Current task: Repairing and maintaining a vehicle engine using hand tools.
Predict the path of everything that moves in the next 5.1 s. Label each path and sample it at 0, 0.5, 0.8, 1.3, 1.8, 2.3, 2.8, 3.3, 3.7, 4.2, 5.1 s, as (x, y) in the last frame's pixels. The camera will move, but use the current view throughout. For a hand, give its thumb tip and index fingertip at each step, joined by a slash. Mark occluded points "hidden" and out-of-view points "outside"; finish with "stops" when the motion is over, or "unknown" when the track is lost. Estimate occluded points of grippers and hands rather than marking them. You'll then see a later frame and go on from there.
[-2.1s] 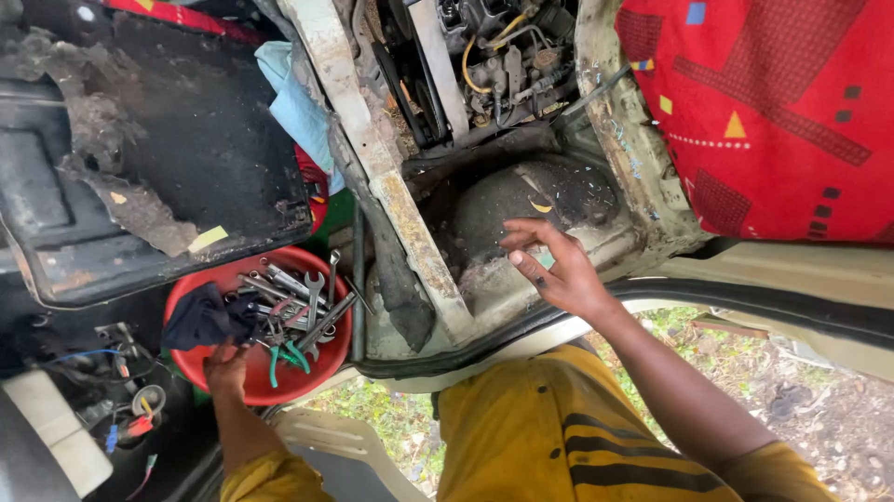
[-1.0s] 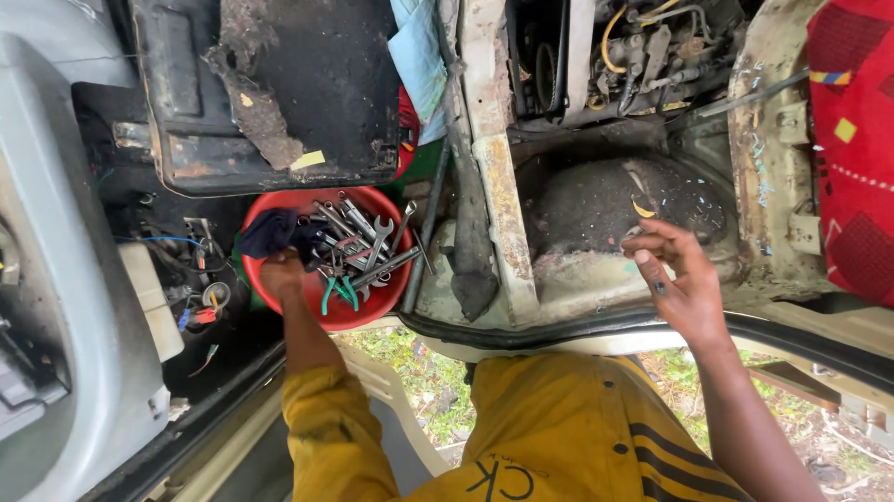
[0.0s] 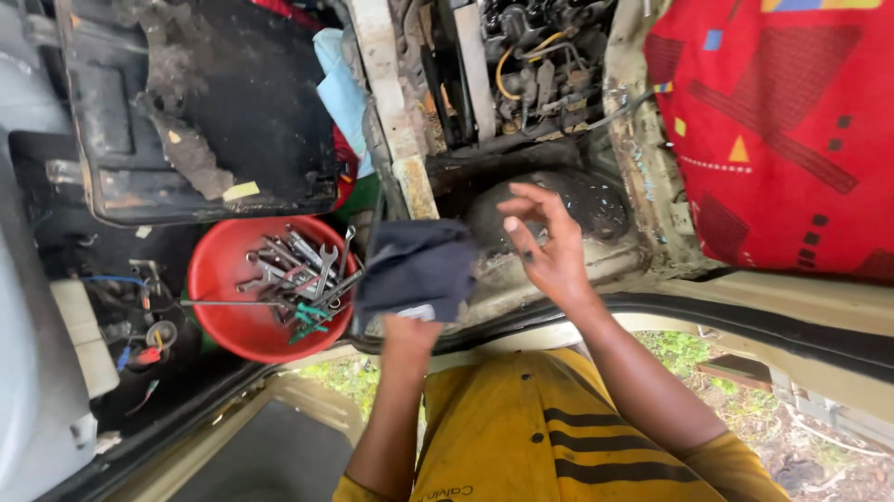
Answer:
dark navy cloth rag: (416, 268) (509, 256) (530, 246) (488, 226) (524, 222) (496, 230) (503, 233) (545, 261) (536, 241) (523, 224) (523, 224)
left hand: (389, 254)/(422, 233) (526, 253)/(519, 229) (504, 221)/(516, 210) (504, 232)/(499, 201) (514, 231)/(516, 226) (478, 240)/(496, 244) (507, 259)/(498, 244) (497, 288)/(513, 269) (549, 72)/(553, 35) outside outside
right hand: (506, 220)/(516, 186) (523, 225)/(527, 194) (521, 242)/(528, 220) (478, 263)/(476, 215) (522, 230)/(496, 215) (501, 251)/(487, 223) (517, 254)/(513, 222) (543, 233)/(533, 230) (516, 223)/(517, 207) (514, 229)/(511, 216) (513, 224)/(509, 213)

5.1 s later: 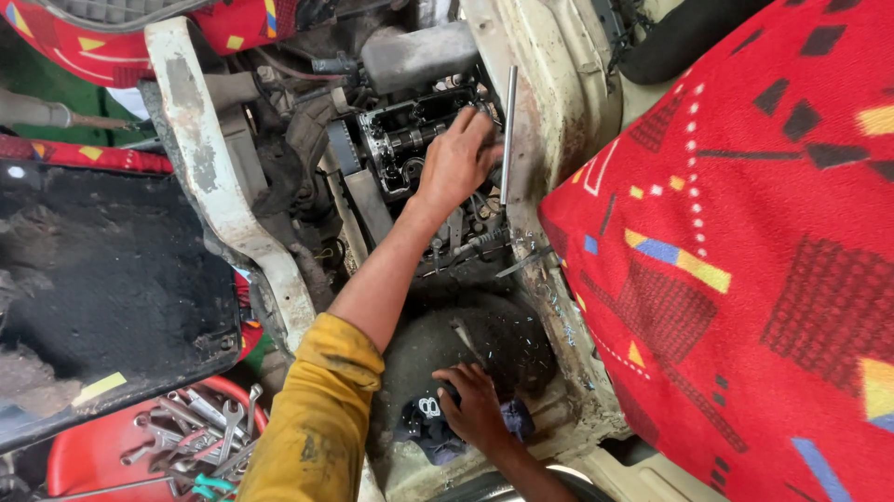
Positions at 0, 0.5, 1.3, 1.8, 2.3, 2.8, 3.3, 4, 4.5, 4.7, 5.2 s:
steel T-handle socket wrench: (507, 137) (501, 133) (505, 136) (515, 143) (499, 137) (493, 149) (513, 145) (509, 140) (510, 150) (500, 163) (512, 168)
left hand: (502, 147)/(486, 136) (508, 150)/(495, 132) (506, 152)/(506, 129) (505, 156)/(502, 141) (494, 153)/(493, 146) (487, 154)/(493, 146) (504, 151)/(489, 133) (513, 157)/(495, 142) (507, 158)/(486, 152) (498, 174)/(478, 165) (509, 181)/(490, 166)
right hand: (442, 391)/(438, 376) (441, 393)/(437, 378) (439, 394)/(435, 380) (439, 396)/(434, 383) (439, 397)/(435, 385) (438, 398)/(434, 386) (438, 397)/(434, 386) (440, 395)/(435, 384) (455, 329)/(451, 316) (482, 222)/(479, 209) (489, 153)/(462, 151)

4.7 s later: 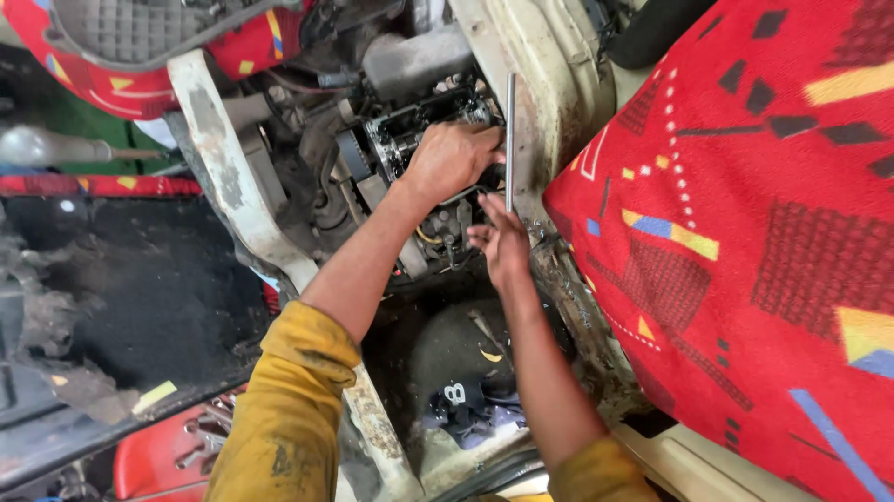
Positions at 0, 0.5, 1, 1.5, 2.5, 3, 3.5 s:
steel T-handle socket wrench: (508, 145) (522, 151) (538, 130) (478, 123) (242, 467) (260, 420) (260, 413)
small silver glow plug: hidden hidden hidden (446, 242) outside outside outside
left hand: (506, 156)/(486, 149) (518, 162)/(499, 149) (532, 148)/(513, 131) (530, 57)/(489, 58) (222, 483)/(262, 468) (258, 430)/(257, 415) (248, 437)/(245, 420)
right hand: (494, 208)/(491, 195) (498, 138)/(471, 138) (493, 152)/(473, 145) (449, 238)/(453, 222) outside outside outside

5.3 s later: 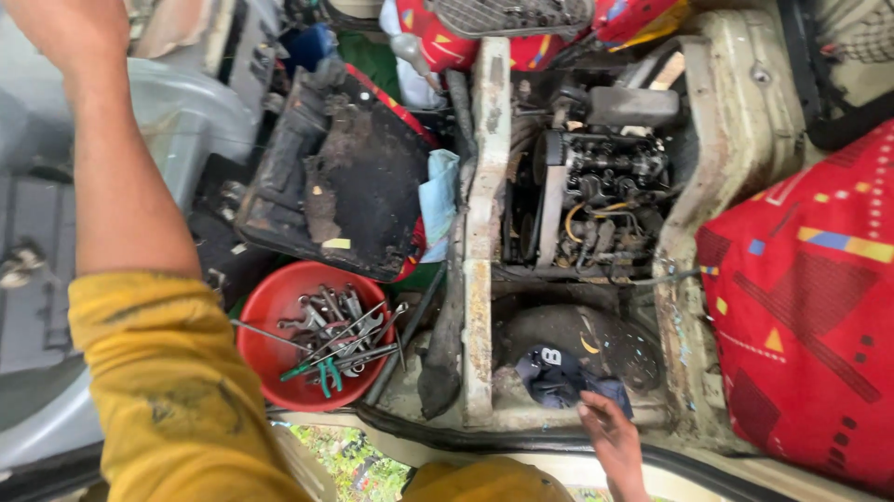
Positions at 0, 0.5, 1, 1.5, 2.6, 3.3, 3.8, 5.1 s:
dark navy cloth rag: (570, 379) (575, 366) (540, 371) stops
green-handled pliers: (326, 370) (326, 370) (326, 370) (326, 370) (326, 370) (326, 370) (326, 370) (346, 367)
left hand: outside (467, 237)/(447, 231) (468, 242)/(440, 247) (470, 246)/(439, 255) (458, 248)/(431, 257) (454, 249)/(427, 256) (455, 251)/(427, 257) (349, 366)/(342, 379)
right hand: (581, 410)/(583, 392) (565, 375)/(572, 356) (602, 271)/(605, 267) (607, 207)/(608, 205) (561, 220)/(558, 221) (560, 222)/(554, 224) (561, 226)/(556, 228) (677, 286)/(609, 273)

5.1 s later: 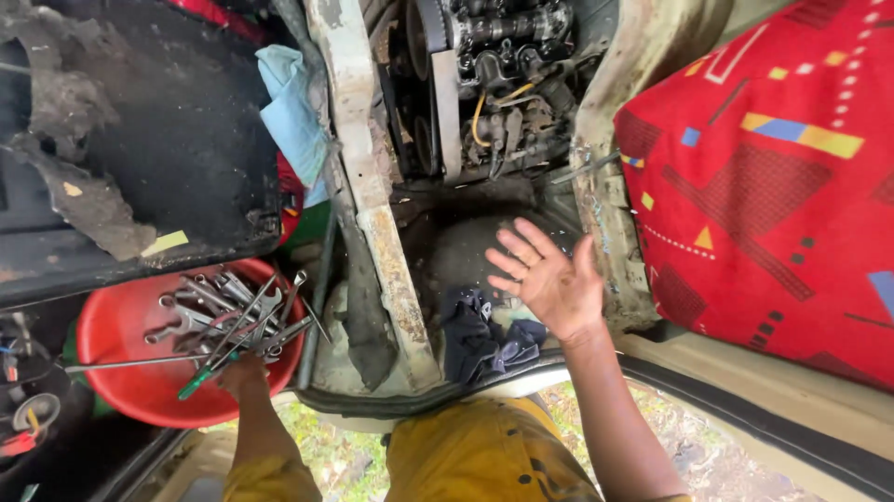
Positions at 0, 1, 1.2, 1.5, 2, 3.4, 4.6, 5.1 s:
green-handled pliers: (240, 360) (509, 209) (484, 146) (469, 88) (489, 66) (460, 87) (469, 69) (477, 66)
left hand: (246, 351)/(245, 366) (362, 207)/(341, 205) (323, 175)/(293, 189) (323, 174)/(290, 194) (321, 174)/(285, 195) stops
right hand: (596, 233)/(516, 219) (470, 223)/(463, 225) (453, 187)/(441, 160) (444, 135)/(431, 115) (465, 129)/(461, 107) (431, 135)/(425, 120) (450, 126)/(452, 106) (458, 131)/(459, 119)

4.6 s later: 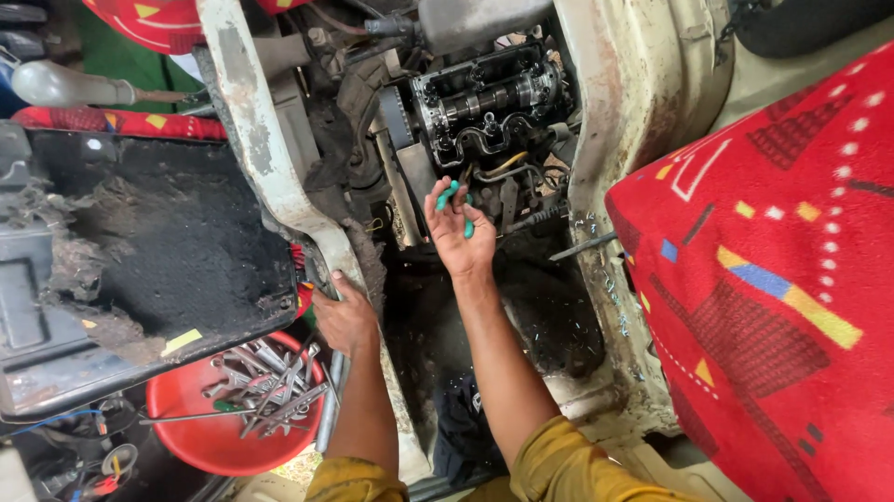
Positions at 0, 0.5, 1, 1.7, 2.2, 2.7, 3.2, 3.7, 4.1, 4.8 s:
green-handled pliers: (458, 199) (463, 204) (458, 202) (475, 210) (474, 201) stops
right hand: (465, 206)/(465, 187) (473, 215)/(472, 202) (461, 211)/(461, 204) (489, 206)/(479, 194) (486, 199)/(475, 191) (483, 199)/(470, 196) (478, 200)/(468, 198) (482, 200)/(468, 198) (488, 201)/(474, 195) (493, 199)/(475, 193)

